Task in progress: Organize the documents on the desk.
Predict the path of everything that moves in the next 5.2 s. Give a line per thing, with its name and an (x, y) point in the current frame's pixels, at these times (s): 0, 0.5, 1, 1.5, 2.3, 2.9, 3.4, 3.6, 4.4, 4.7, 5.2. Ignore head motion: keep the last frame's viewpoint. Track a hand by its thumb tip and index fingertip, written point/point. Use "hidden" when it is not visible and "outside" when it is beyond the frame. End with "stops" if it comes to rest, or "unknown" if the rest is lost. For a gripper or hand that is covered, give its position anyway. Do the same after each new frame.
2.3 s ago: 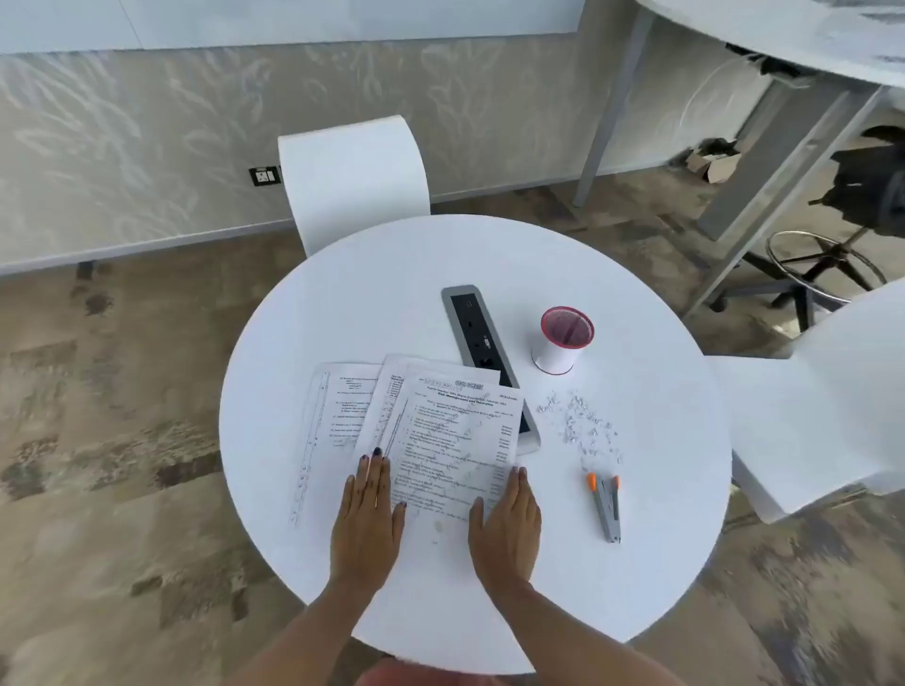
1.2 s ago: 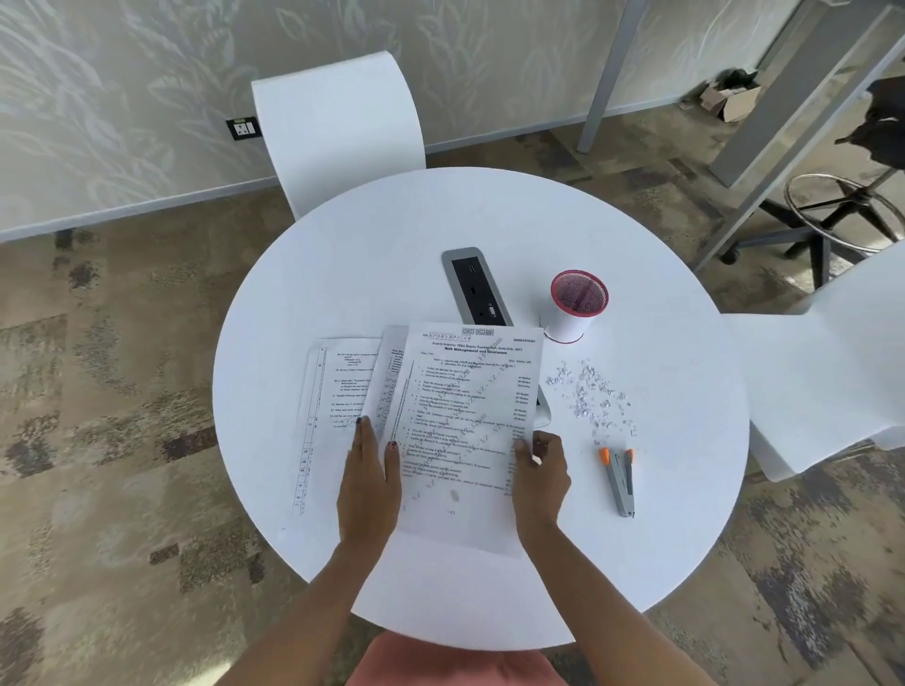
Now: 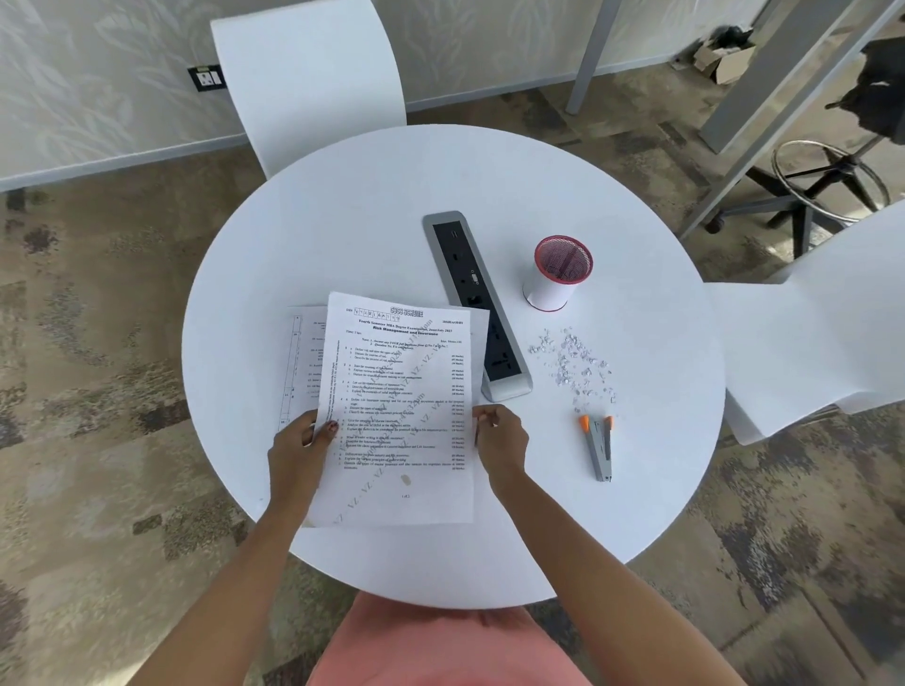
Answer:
printed exam sheet with diagonal watermark: (396, 407) (390, 406) (390, 405) (350, 526) (373, 322) (331, 296) (314, 309) (321, 311) (308, 306) (319, 297) hidden
printed multiple-choice question sheet: (479, 354) (483, 377) (487, 295) (405, 405) (398, 422) (358, 398) (339, 414) (342, 420) (334, 410) (338, 402) (297, 374)
half-printed sheet with handwriting: (312, 368) (312, 368) (312, 368) (312, 368) (312, 368) (312, 368) (405, 369) (406, 369) (399, 351) (403, 310) (378, 368)
left hand: (332, 422)/(328, 408) (324, 423)/(323, 414) (323, 419)/(328, 418) (311, 416)/(334, 444) (349, 434)/(343, 422) (299, 430)/(295, 420) (280, 445)/(273, 437) (283, 447)/(275, 440) (276, 442)/(269, 433) (282, 433)/(276, 423) (322, 428)/(314, 442)
right hand: (490, 422)/(469, 415) (509, 396)/(512, 386) (567, 331)/(562, 324) (484, 409)/(482, 403) (471, 432)/(473, 416) (476, 404)/(475, 393) (433, 400)/(440, 391) (425, 400)/(435, 393) (468, 347)/(468, 346) (491, 296)/(487, 294) (471, 351)/(471, 345)

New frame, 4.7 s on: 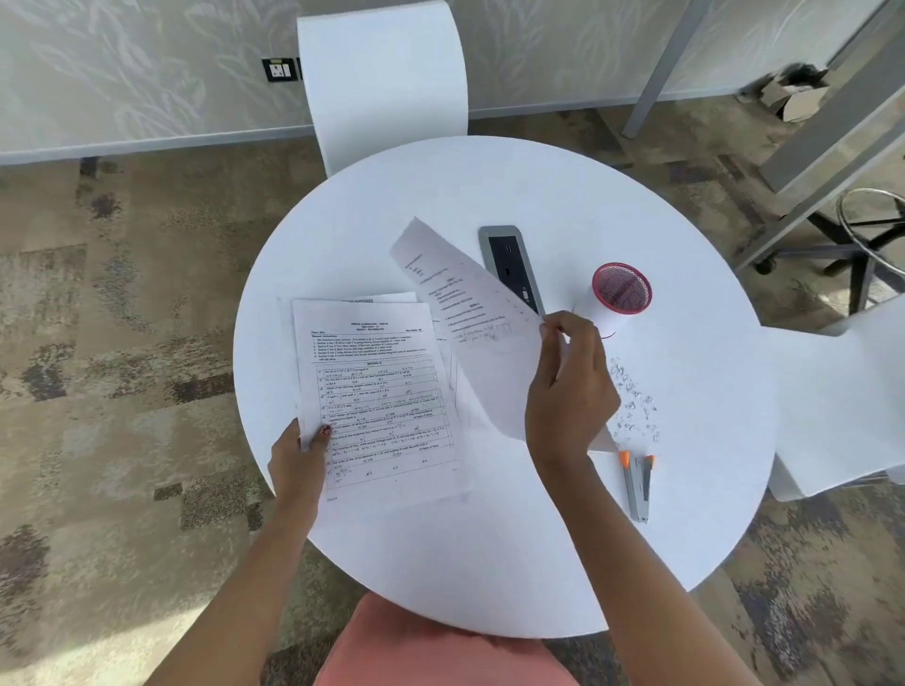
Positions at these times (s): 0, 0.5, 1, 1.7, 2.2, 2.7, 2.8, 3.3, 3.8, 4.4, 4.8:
printed multiple-choice question sheet: (378, 403) (345, 370) (370, 305) hidden hidden hidden hidden hidden hidden hidden hidden
half-printed sheet with handwriting: (492, 332) (438, 381) (446, 392) (496, 394) (530, 403) (552, 415) (550, 418) (556, 426) (480, 509) hidden hidden
math question sheet with printed border: (381, 382) (381, 382) (381, 382) (381, 382) (424, 358) (423, 340) (428, 346) (479, 372) (517, 384) (549, 333) (544, 351)
left hand: (323, 427)/(317, 417) (364, 429)/(353, 441) (387, 429)/(400, 409) (387, 433)/(329, 400) (341, 394)/(337, 386) (320, 375)/(326, 381) (321, 377)/(327, 380) (373, 386)/(375, 396) (406, 392)/(410, 374) (416, 338)/(408, 332) (412, 351)/(414, 361)
right hand: (562, 322)/(558, 320) (523, 372)/(523, 365) (512, 397)/(528, 369) (558, 412)/(564, 402) (594, 420)/(596, 407) (622, 443)/(622, 427) (622, 446)/(621, 430) (574, 430)/(579, 421) (561, 400)/(543, 397) (550, 381)/(583, 356) (560, 387)/(580, 358)

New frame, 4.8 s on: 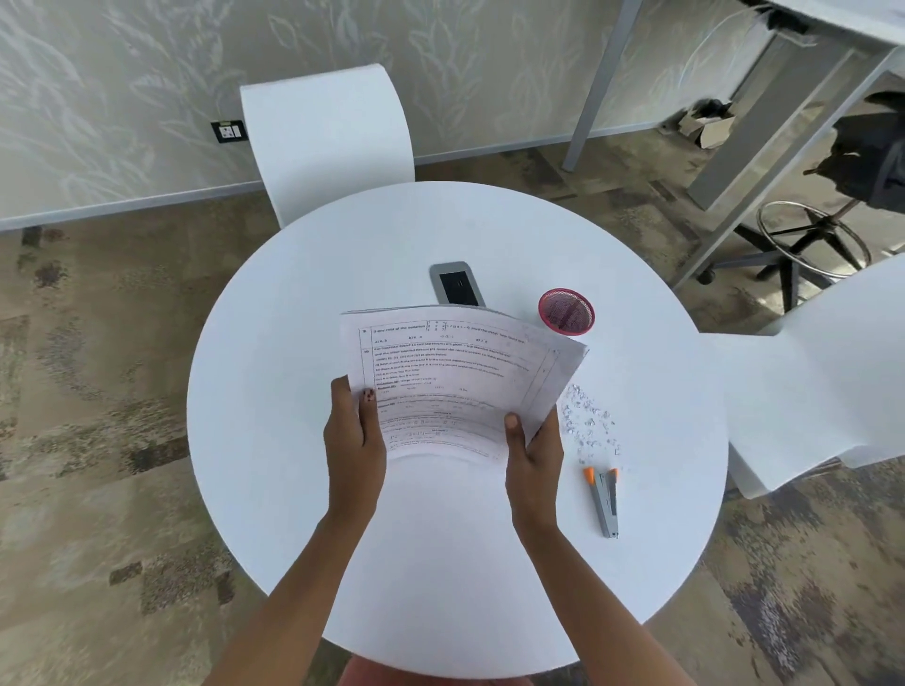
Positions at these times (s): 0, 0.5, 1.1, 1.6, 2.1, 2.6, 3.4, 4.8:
math question sheet with printed border: (450, 385) (449, 397) (447, 414) (446, 441) (412, 400) (450, 418) (457, 436) (459, 422)
left hand: (365, 393)/(367, 402) (361, 394)/(362, 383) (359, 411)/(363, 407) (348, 405)/(364, 421) (327, 417)/(344, 423) (296, 404)/(291, 390) (339, 454)/(347, 430) (362, 422)/(362, 404)
right hand: (513, 412)/(528, 382) (521, 423)/(518, 410) (516, 427)/(516, 425) (519, 430)/(525, 415) (515, 447)/(520, 422) (539, 439)/(535, 426) (549, 438)/(548, 433) (533, 455)/(536, 440)

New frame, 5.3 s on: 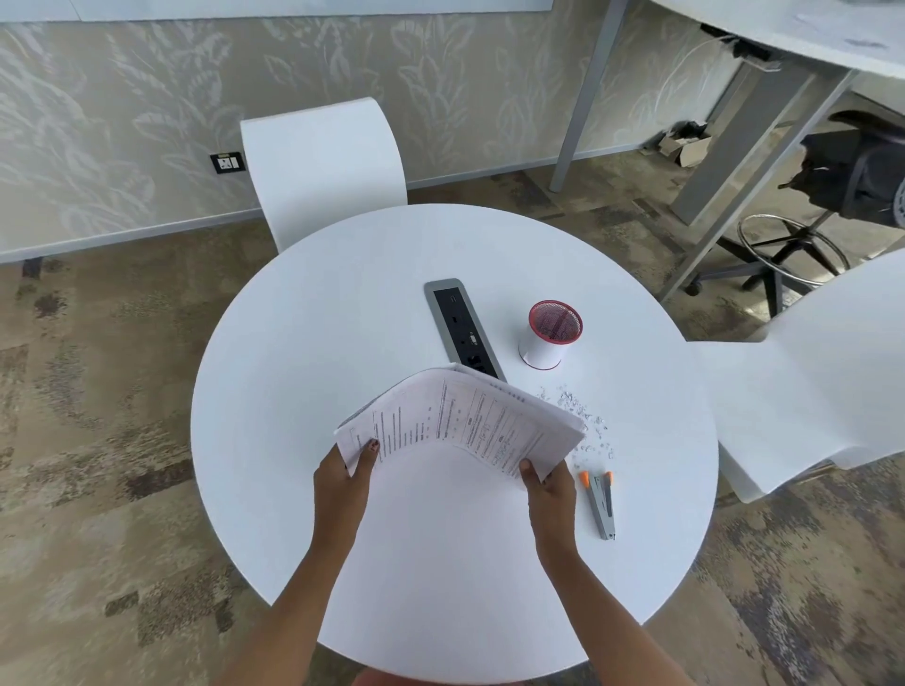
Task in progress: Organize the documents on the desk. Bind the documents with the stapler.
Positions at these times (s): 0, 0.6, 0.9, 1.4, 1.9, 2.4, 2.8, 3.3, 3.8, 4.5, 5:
math question sheet with printed border: (452, 412) (438, 427) (456, 411) (472, 395) (446, 397) (448, 389) (442, 371) (446, 367) (445, 359) (444, 345) (444, 336)
gray and orange stapler: (600, 504) (600, 504) (600, 504) (600, 504) (594, 489) (599, 485) (503, 544) (486, 527) (480, 520) (482, 511) (484, 500)
left hand: (371, 442)/(371, 430) (352, 440)/(356, 431) (387, 440)/(385, 423) (435, 462)/(428, 440) (422, 458)/(417, 436) (425, 451)/(421, 430) (421, 435)/(416, 418) (428, 431)/(423, 416) (431, 429)/(425, 410) (432, 414)/(420, 396) (432, 406)/(423, 390)
right hand: (525, 465)/(529, 446) (546, 453)/(550, 445) (492, 474)/(490, 456) (493, 452)/(491, 435) (583, 490)/(605, 479) (595, 495)/(605, 500) (487, 532)/(473, 534) (465, 483)/(452, 522) (466, 482)/(442, 498) (461, 486)/(445, 488) (463, 479)/(447, 476)

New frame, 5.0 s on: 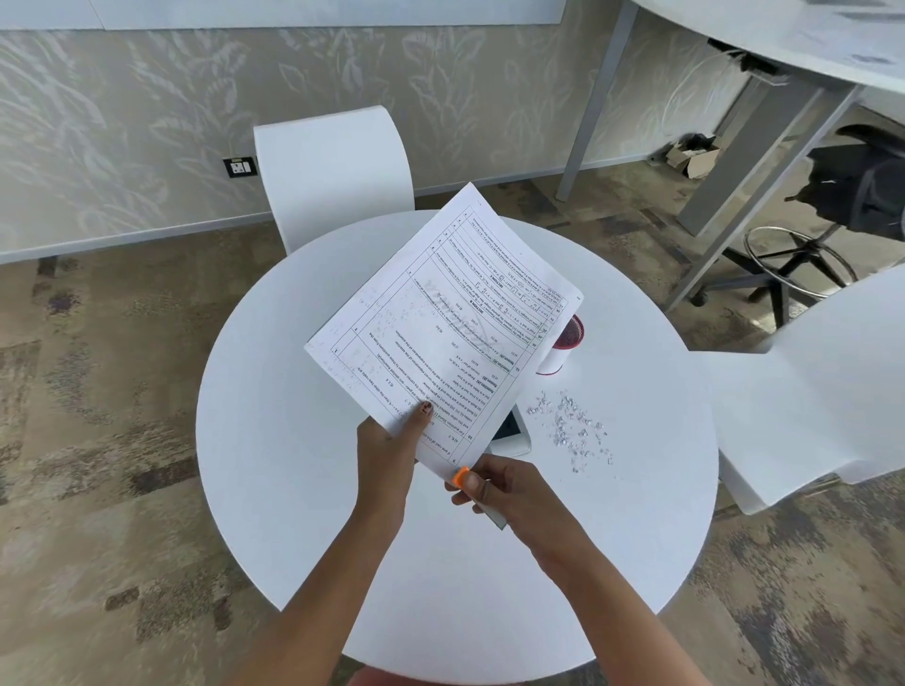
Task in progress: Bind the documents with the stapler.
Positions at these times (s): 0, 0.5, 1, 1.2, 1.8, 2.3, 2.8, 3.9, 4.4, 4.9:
math question sheet with printed border: (445, 337) (449, 329) (451, 321) (445, 321) (432, 325) (432, 327) (438, 341) (493, 371) hidden hidden
gray and orange stapler: (479, 496) (482, 490) (487, 489) (493, 489) (601, 500) (604, 516) (605, 509) stops
left hand: (432, 405)/(423, 389) (434, 401)/(428, 387) (435, 399)/(427, 379) (433, 397)/(425, 381) (429, 403)/(416, 382) (423, 404)/(414, 380) (426, 410)/(420, 391) (432, 344)/(403, 295) (427, 322)/(445, 312) (393, 302)/(403, 317)
right hand: (460, 476)/(445, 474) (460, 470)/(452, 475) (465, 462)/(460, 470) (471, 456)/(470, 456) (585, 486)/(602, 493) (586, 511)/(605, 524) (582, 474)/(603, 465) (534, 354)/(527, 343) (465, 389)/(460, 355) (574, 290)/(576, 275)

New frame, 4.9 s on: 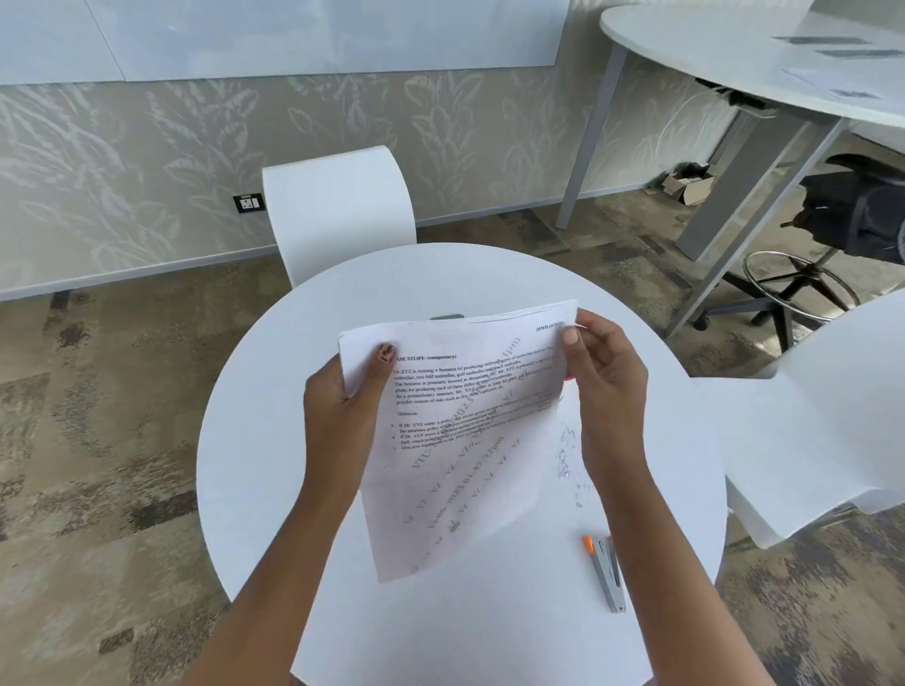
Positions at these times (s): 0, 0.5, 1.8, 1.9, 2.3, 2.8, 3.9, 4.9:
printed exam sheet with diagonal watermark: (455, 431) (484, 390) (474, 462) (472, 463) (450, 453) (434, 430) hidden hidden
math question sheet with printed border: hidden hidden hidden hidden hidden hidden (430, 380) (409, 408)
left hand: (388, 345)/(399, 358) (480, 331)/(487, 302) (482, 301)/(487, 318) (477, 303)/(483, 318) (480, 308)/(466, 325) (436, 312)/(405, 279) (319, 294)/(343, 332) (344, 429)/(342, 415)
right hand: (566, 329)/(569, 314) (522, 335)/(515, 344) (503, 334)/(493, 339) (492, 335)/(489, 345) (479, 341)/(479, 352) (460, 362)/(455, 358) (508, 397)/(512, 375) (480, 450)/(478, 433)

